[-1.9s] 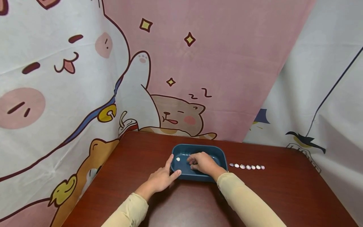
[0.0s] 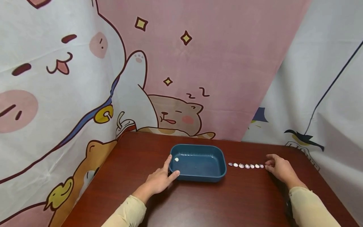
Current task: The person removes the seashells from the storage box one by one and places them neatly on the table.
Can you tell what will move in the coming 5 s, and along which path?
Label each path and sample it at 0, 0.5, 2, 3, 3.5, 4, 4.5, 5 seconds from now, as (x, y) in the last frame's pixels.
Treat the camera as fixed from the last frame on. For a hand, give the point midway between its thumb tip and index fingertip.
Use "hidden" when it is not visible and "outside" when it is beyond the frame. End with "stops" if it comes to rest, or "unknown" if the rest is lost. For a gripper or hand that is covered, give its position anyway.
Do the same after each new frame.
small pale seashell: (176, 160) (176, 160) hidden (185, 162) (185, 163) (185, 160) (190, 158) (195, 156)
right hand: (272, 162) (270, 162) (180, 159) (192, 155) (187, 160) stops

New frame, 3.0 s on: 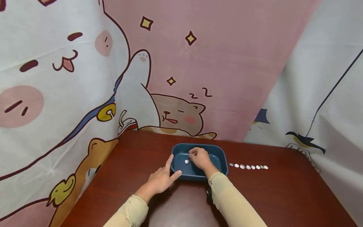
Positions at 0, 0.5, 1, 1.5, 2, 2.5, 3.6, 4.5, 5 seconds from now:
small pale seashell: (187, 162) (187, 162) (186, 160) (191, 158) (197, 155) (202, 153) hidden (271, 168) (271, 167)
right hand: (193, 155) (189, 159) (190, 159) (189, 159) (189, 157) (205, 150) (283, 169) (274, 167) (274, 167)

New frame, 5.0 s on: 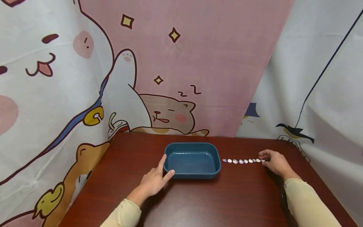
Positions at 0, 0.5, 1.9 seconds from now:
right hand: (266, 160) (266, 160) (268, 153)

